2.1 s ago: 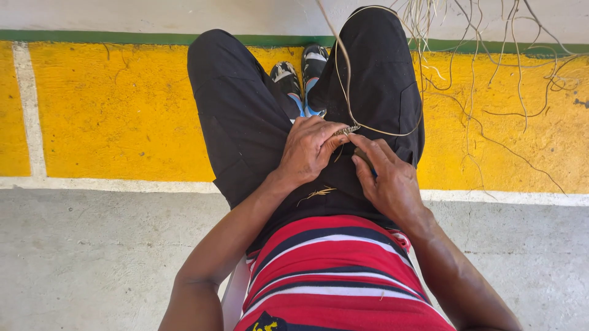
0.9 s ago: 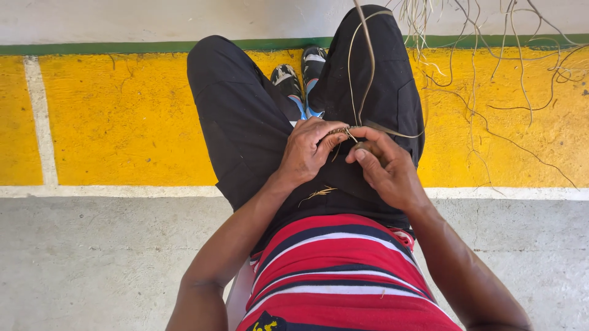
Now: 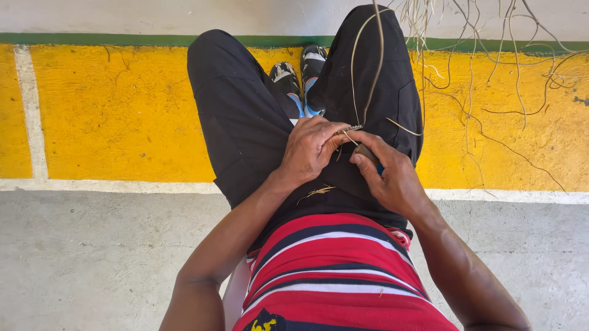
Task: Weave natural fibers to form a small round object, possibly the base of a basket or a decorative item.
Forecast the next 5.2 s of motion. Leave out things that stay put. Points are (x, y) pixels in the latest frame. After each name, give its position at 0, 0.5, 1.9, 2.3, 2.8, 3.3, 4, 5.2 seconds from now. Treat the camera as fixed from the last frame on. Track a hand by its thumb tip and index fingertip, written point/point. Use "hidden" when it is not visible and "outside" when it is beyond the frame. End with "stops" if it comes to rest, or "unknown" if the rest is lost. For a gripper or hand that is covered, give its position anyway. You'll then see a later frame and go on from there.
long pale weaving fiber strand: (352, 60) (345, 58) (363, 64) (364, 65) (360, 64) (359, 67) (358, 63) (362, 61)
left hand: (343, 139)/(347, 124) (345, 138)/(344, 125) (343, 132)/(344, 121) (341, 133)/(344, 126) (344, 137)/(345, 128) (342, 132)/(342, 128) (341, 130)/(342, 124) (339, 127)/(342, 120)

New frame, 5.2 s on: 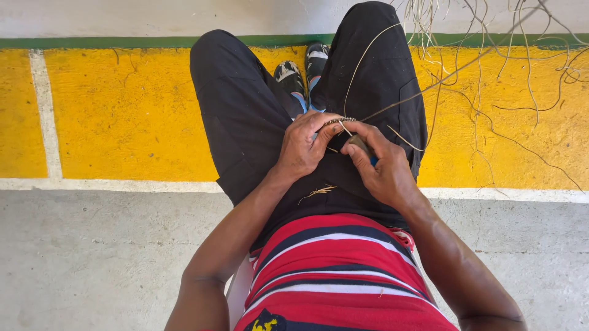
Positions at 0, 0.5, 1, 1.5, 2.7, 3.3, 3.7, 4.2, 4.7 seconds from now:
small round woven fiber disc: (340, 120) (340, 119) (338, 125) (336, 119) (341, 117) (340, 116) (340, 111) (328, 109) (322, 104)
awl with blue and brown handle: (363, 148) (365, 147) (362, 144) (365, 143) (364, 141) (362, 142) (360, 134) (371, 174) (370, 201)
long pale weaving fiber strand: (362, 57) (357, 57) (358, 58) (350, 58) (350, 57) (348, 55) (347, 50) (344, 42) (352, 35)
left hand: (339, 125)/(342, 117) (338, 127)/(341, 117) (340, 130)/(341, 118) (336, 124)/(337, 112) (335, 126)/(339, 113) (336, 126)/(337, 111) (337, 121)/(338, 103) (323, 104)/(318, 90) (312, 102)/(304, 87)
right hand: (350, 147)/(347, 124) (351, 150)/(347, 125) (348, 147)/(346, 128) (355, 144)/(351, 118) (346, 146)/(344, 122) (344, 146)/(340, 121) (345, 137)/(343, 114) (354, 181)/(354, 158) (357, 168)/(356, 157)

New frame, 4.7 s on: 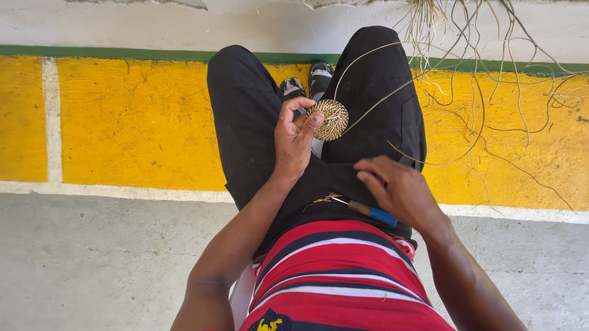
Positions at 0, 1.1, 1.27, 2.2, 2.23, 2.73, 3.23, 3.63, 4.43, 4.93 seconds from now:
small round woven fiber disc: (328, 120) (342, 115) (344, 116) (350, 140) (350, 140) (352, 139) (353, 140) (357, 139) (356, 142) (351, 140)
long pale weaving fiber strand: (357, 59) (350, 57) (352, 57) (340, 79) (342, 77) (339, 81) (337, 73) (404, 108) (364, 80) (404, 153)
left hand: (319, 117)/(312, 104) (334, 125)/(333, 124) (325, 122)/(320, 120) (343, 147)/(342, 136) (343, 147)/(342, 135) (346, 138)/(348, 133) (348, 137)/(353, 130) (346, 136)/(351, 131) (360, 138)/(359, 134) (351, 128)/(346, 135)
right hand: (360, 180)/(358, 169) (359, 124)/(362, 118) (362, 125)/(365, 121) (359, 150)/(362, 143) (359, 150)/(362, 143) (360, 143)/(365, 138) (365, 118)/(361, 118) (374, 110)/(374, 110) (373, 143)/(368, 140) (468, 176)/(450, 176)

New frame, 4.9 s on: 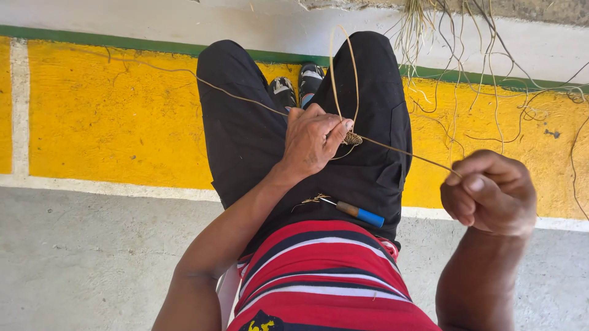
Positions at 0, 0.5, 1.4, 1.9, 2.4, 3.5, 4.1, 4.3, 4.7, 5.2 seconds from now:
long pale weaving fiber strand: (405, 153) (350, 71) (405, 107) (365, 180) (368, 190) (369, 174) (344, 75) (350, 64) (348, 70) (367, 143)
left hand: (352, 126)/(345, 132) (344, 130)/(345, 126) (344, 135)/(346, 129) (345, 137)/(351, 131) (343, 144)/(356, 136) (343, 141)/(355, 133) (346, 145)/(358, 137) (346, 144)/(357, 136) (342, 131)/(344, 132) (336, 120)/(338, 130)
right hand: (466, 177)/(449, 177) (367, 150)/(373, 148) (368, 121)/(367, 116) (366, 123)/(366, 123) (353, 115)/(350, 112) (348, 81)/(340, 77) outside/(360, 4) outside/(375, 1) (397, 41)/(395, 31) (407, 162)/(391, 160)

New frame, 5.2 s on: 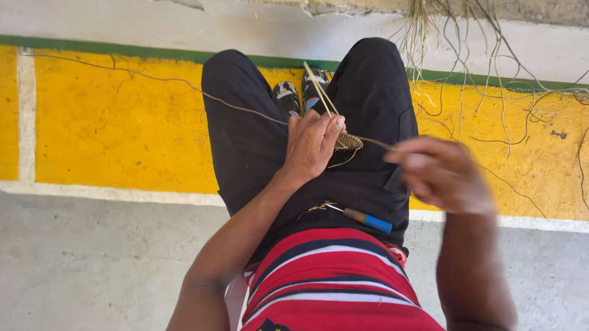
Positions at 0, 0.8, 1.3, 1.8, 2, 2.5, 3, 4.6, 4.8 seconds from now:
small round woven fiber disc: (348, 143) (344, 138) (343, 144) (353, 148) (353, 152) (353, 156) (351, 152) (343, 142) (342, 142)
long pale weaving fiber strand: (375, 143) (331, 61) (466, 111) (433, 174) (398, 95) (319, 129) (383, 77) (334, 99) (338, 111)
left hand: (343, 119)/(344, 129) (350, 140)/(347, 126) (344, 141)/(351, 120) (342, 151)/(357, 132) (347, 153)/(348, 142) (342, 156)/(346, 149) (340, 154)/(347, 147) (335, 142)/(349, 133) (333, 138)/(347, 130)
right hand: (417, 161)/(400, 159) (357, 138)/(362, 135) (351, 141)/(355, 136) (367, 129)/(365, 124) (360, 146)/(354, 144) (361, 139)/(359, 137) (360, 98)/(360, 100) outside/(330, 13) (337, 72)/(330, 72)

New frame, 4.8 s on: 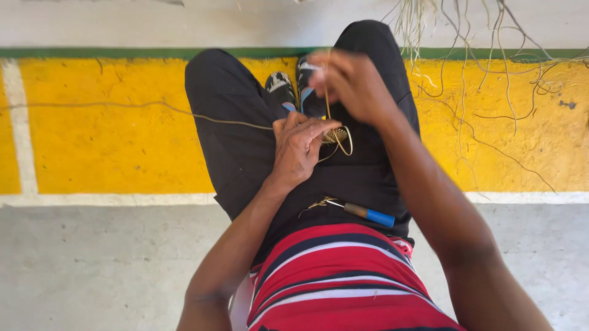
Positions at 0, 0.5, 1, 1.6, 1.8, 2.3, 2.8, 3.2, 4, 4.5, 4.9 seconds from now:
long pale weaving fiber strand: (328, 103) (327, 90) (338, 54) (352, 146) (438, 141) (306, 64) (312, 61) (319, 70) (403, 147) (400, 181) (386, 114)
left hand: (325, 133)/(339, 123) (328, 136)/(341, 126) (326, 125)/(329, 122) (321, 119)/(328, 119) (324, 116)/(328, 114) (332, 136)/(328, 123) (332, 135)/(329, 118) (331, 141)/(329, 112) (331, 143)/(328, 136) (333, 144)/(332, 137) (331, 139)/(330, 131)
right hand: (324, 63)/(317, 64) outside/(306, 11) outside (402, 156)/(384, 153) (470, 148)/(457, 132) (343, 136)/(345, 131) (344, 135)/(344, 133) (336, 139)/(335, 133) (342, 140)/(337, 136) (344, 136)/(340, 135) (338, 9)/(345, 23)

